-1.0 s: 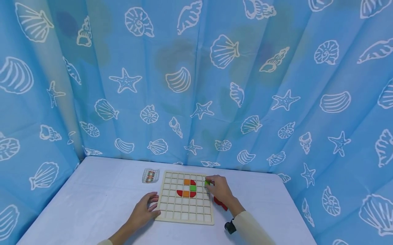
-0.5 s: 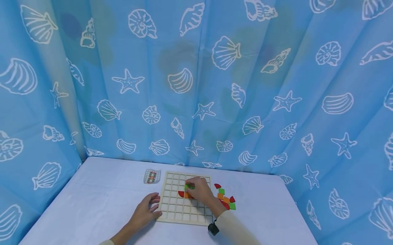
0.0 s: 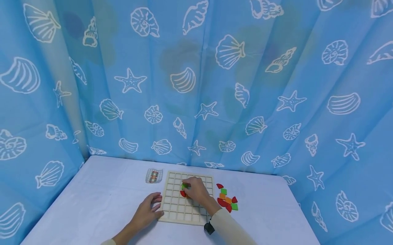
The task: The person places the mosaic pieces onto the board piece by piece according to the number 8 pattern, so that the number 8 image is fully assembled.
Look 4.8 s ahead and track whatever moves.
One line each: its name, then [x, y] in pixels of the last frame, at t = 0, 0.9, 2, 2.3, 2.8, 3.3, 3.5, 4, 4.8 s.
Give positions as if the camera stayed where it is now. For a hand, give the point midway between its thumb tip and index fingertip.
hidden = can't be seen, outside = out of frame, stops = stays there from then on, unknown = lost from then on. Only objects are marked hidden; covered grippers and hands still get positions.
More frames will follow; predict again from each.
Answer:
red quarter-circle tile: [220, 186] [220, 186] [220, 185] [220, 185] [209, 181] [190, 180] [186, 181] stops
right hand: [186, 182] [188, 182] [220, 182] [221, 183] [211, 178] [194, 177] [189, 178] [187, 178] [186, 178]

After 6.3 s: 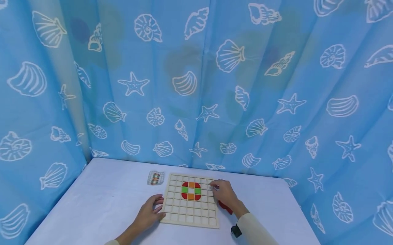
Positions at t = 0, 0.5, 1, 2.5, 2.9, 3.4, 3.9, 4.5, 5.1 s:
orange square tile: [224, 198] [223, 198] [224, 197] [212, 195] [195, 198] [190, 202] stops
right hand: [212, 184] [222, 193] [223, 194] [212, 191] [196, 194] [191, 198] [190, 199] [213, 194] [233, 199]

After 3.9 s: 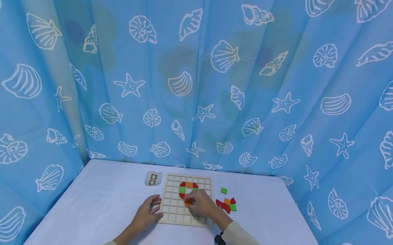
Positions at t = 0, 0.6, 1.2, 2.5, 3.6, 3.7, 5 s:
red quarter-circle tile: [233, 201] [233, 200] [234, 200] [234, 199] [195, 202] stops
right hand: [188, 199] [210, 193] [231, 198] [233, 195] [197, 198] [197, 199] [225, 185]

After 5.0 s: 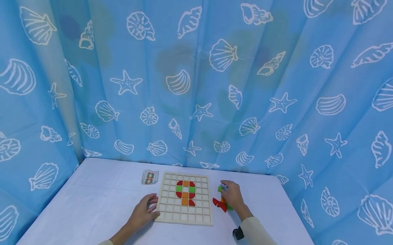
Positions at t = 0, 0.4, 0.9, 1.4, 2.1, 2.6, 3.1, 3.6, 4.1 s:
green square tile: [220, 189] [219, 191] [220, 191] [207, 194] [192, 208] stops
right hand: [222, 183] [220, 187] [220, 189] [208, 189] [192, 203] [192, 204] [192, 205] [213, 197] [219, 199]

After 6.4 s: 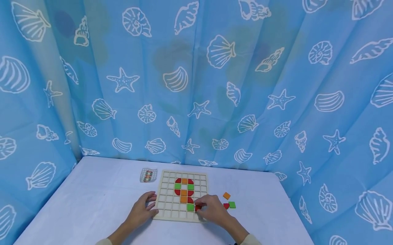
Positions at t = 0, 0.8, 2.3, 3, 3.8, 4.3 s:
red quarter-circle tile: [198, 208] [190, 214] stops
orange square tile: [227, 196] [227, 196] [227, 196] [226, 196] [221, 196] [200, 199]
right hand: [197, 203] [189, 209] [197, 200] [224, 191] [221, 192] [201, 195]

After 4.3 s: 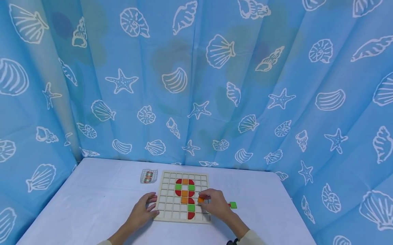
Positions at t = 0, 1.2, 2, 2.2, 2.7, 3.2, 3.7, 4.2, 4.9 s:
orange square tile: [201, 200] [183, 215] [183, 215] [183, 215] [183, 215] [183, 215] [183, 215] hidden hidden
red quarter-circle tile: [214, 199] [214, 199] [214, 198] [214, 198] [214, 198] [212, 197] [192, 202] [177, 213] [176, 213]
right hand: [201, 195] [182, 210] [214, 194] [215, 195] [214, 194] [212, 193] [193, 199] [179, 208] [177, 208]

